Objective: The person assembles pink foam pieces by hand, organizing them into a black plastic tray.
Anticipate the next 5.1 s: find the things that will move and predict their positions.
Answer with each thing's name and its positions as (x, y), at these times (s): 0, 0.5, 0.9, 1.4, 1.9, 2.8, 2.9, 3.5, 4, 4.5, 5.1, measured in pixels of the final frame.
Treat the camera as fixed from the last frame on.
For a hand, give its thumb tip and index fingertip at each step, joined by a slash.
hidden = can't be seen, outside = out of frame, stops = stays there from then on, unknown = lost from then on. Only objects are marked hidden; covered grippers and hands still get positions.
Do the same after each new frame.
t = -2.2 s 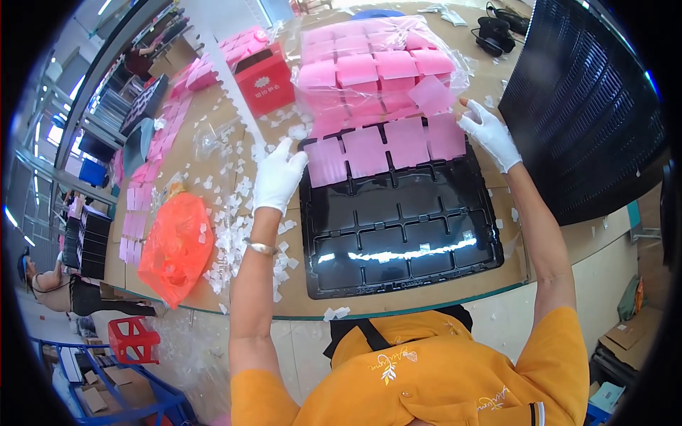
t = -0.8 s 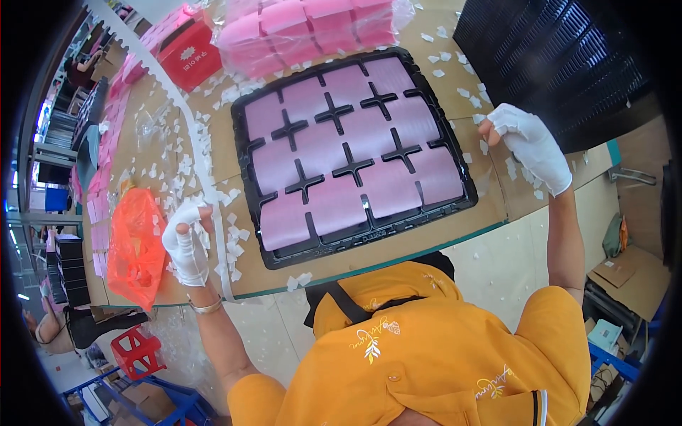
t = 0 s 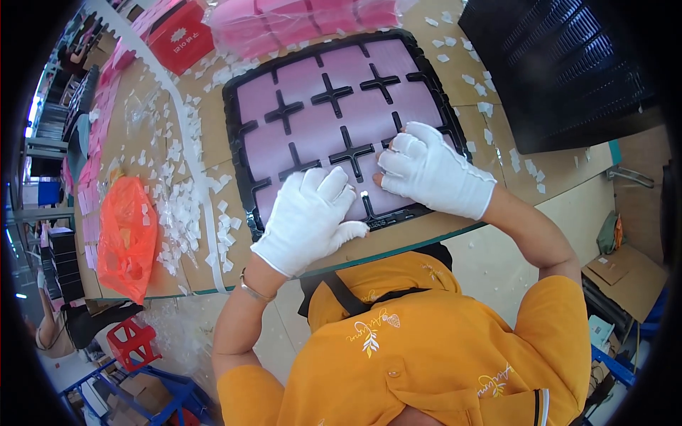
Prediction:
pink slotted foam sheet: (341, 128) (341, 127) (341, 127) (341, 127) (342, 127) (346, 129) (345, 130) (341, 124) (342, 126) (343, 145) (329, 155)
long white adhesive backing strip: (186, 133) (186, 133) (186, 133) (186, 133) (186, 133) (186, 133) (186, 133) (186, 133) (186, 133) (186, 133) (183, 101)
left hand: (361, 234)/(346, 196) (313, 246)/(301, 213) (290, 248)/(276, 223) (247, 99)/(246, 83) (253, 96)/(253, 89) (238, 93)/(239, 82) (242, 97)/(242, 85) (253, 99)/(262, 55) (249, 101)/(247, 96) (249, 188)/(237, 166) (180, 99)/(185, 95)
right hand: (405, 181)/(389, 175) (449, 177)/(437, 170) (464, 175)/(452, 169) (400, 48)/(392, 41) (384, 53)/(383, 49) (394, 55)/(395, 50) (395, 55)/(395, 51) (414, 86)/(416, 76) (418, 84)/(420, 79) (451, 150)/(451, 125) (362, 124)/(359, 106)

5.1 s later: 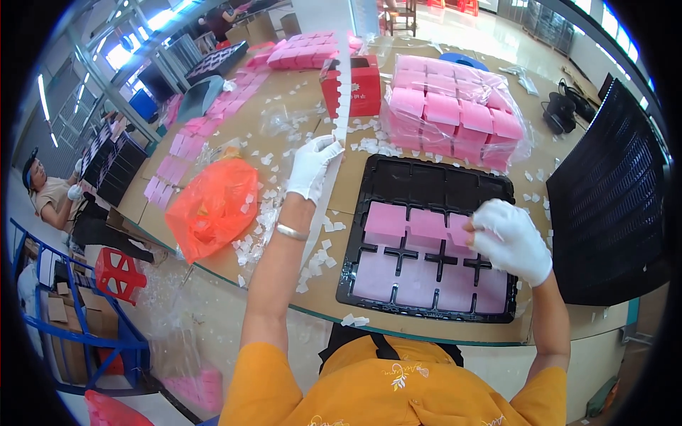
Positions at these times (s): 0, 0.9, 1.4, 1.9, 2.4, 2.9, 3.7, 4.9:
long white adhesive backing strip: (339, 144) (330, 174) (348, 164) (339, 160) (337, 159) (352, 158) (353, 150) (357, 159)
small white adhesive tab: hidden hidden hidden hidden (347, 152) (412, 170) (428, 185) (428, 185)
left hand: (341, 142)/(341, 140) (326, 167)/(342, 178) (337, 163)/(358, 173) (333, 162)/(351, 179) (328, 160)/(343, 177) (343, 151)/(360, 161) (347, 148)/(356, 156) (345, 158)/(362, 171)
right hand: (468, 242)/(472, 229) (416, 159)/(416, 164) (423, 236)/(421, 226) (347, 151)/(341, 157) (348, 156)/(345, 160) (416, 166)/(418, 169) (434, 220)/(419, 211) (358, 138)/(355, 146)

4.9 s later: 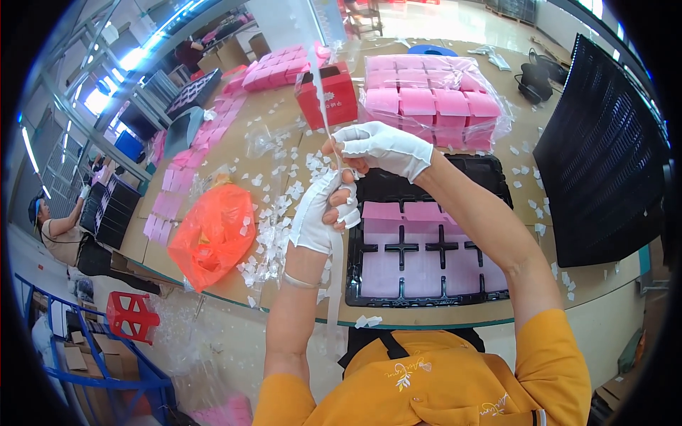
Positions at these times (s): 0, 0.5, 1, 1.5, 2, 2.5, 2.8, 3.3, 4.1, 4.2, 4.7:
long white adhesive backing strip: (340, 165) (337, 157) (321, 154) (300, 156) (338, 139) stops
small white adhesive tab: hidden (359, 146) (450, 180) stops
left hand: (329, 167)/(347, 176) (324, 163)/(337, 171) (318, 162)/(329, 170) (320, 147)/(312, 137) (390, 217)/(389, 211) (410, 177)/(402, 176) (401, 174)/(395, 175) (402, 174)/(398, 174) (405, 178)/(401, 176) (404, 176)/(401, 175) (404, 167)/(402, 164)
right hand: (337, 145)/(335, 153) (361, 138)/(366, 147) (443, 180)/(447, 177) (476, 191)/(471, 185) (481, 189)/(473, 182) (500, 162)/(496, 159) (499, 157)/(497, 154) (497, 158)/(494, 156) (487, 199)/(480, 196) (488, 206)/(481, 202) (482, 223)/(478, 224)

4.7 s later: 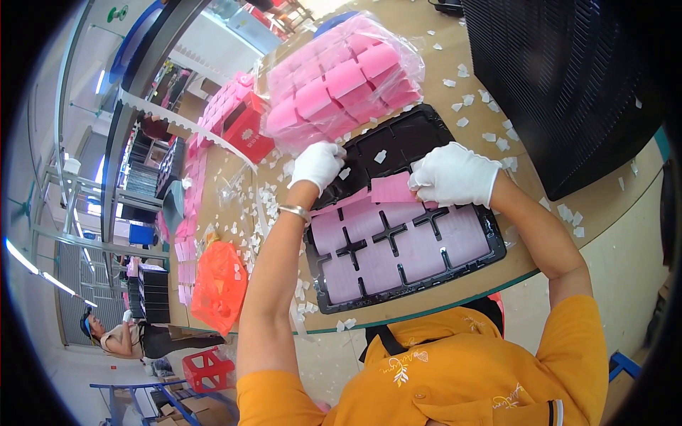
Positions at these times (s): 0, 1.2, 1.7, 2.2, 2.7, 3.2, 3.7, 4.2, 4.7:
left hand: (338, 162)/(337, 158) (343, 176)/(346, 169) (344, 176)/(343, 170) (341, 175)/(340, 170) (349, 162)/(335, 178) (336, 172)/(332, 181) (345, 167)/(336, 178) (326, 169)/(323, 176) (375, 154)/(371, 150)
right hand: (424, 191)/(423, 191) (421, 179)/(424, 174) (421, 179)/(425, 173) (422, 178)/(424, 172) (423, 177)/(425, 173) (431, 153)/(429, 150) (433, 148)/(429, 143) (433, 146)/(429, 143) (435, 139)/(432, 135)

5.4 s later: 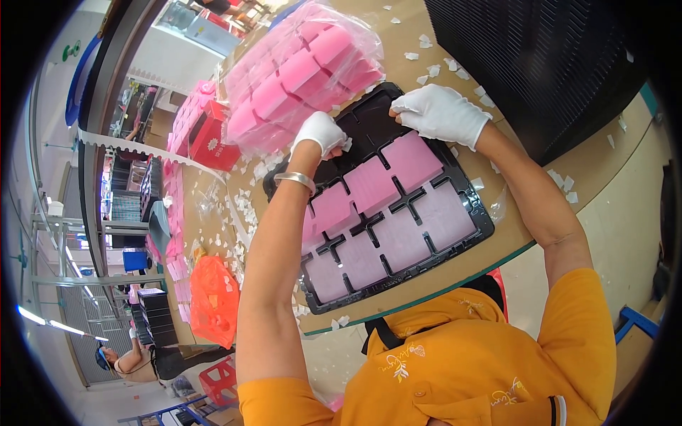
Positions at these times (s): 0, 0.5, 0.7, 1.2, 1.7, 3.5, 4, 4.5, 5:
right hand: (403, 115)/(398, 112) (403, 115)/(398, 113) (404, 114)/(401, 113) (405, 115)/(400, 114) (406, 115)/(404, 114) (405, 120)/(407, 123) stops

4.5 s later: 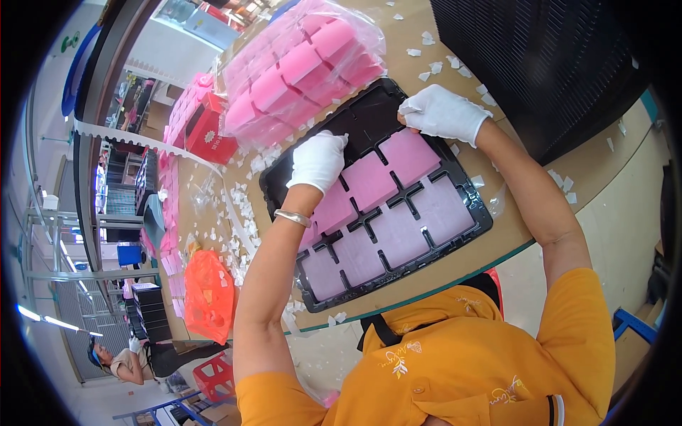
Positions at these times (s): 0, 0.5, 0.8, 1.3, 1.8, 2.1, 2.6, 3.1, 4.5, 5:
pink slotted foam sheet: (370, 213) (370, 213) (370, 213) (370, 213) (370, 213) (370, 213) (370, 213) (370, 213) (370, 213) (360, 190)
small white adhesive tab: (345, 138) (343, 140) (342, 141) (341, 143) (342, 141) (326, 141) hidden hidden hidden hidden
left hand: (338, 146)/(341, 145) (340, 131)/(336, 132) (338, 131)/(336, 129) (340, 133)/(338, 128) (342, 136)/(336, 139) (323, 134)/(318, 141) (221, 188)/(221, 180) (269, 251)/(257, 229) (340, 281)/(325, 252) (336, 252)/(318, 224)
right hand: (405, 115)/(412, 122) (406, 115)/(412, 121) (404, 117)/(405, 121) (404, 116)/(408, 120) (405, 115)/(408, 119) (404, 118)/(408, 122) (417, 99)/(405, 93) (469, 152)/(447, 121) (425, 161)/(417, 153) (413, 177)/(413, 168)

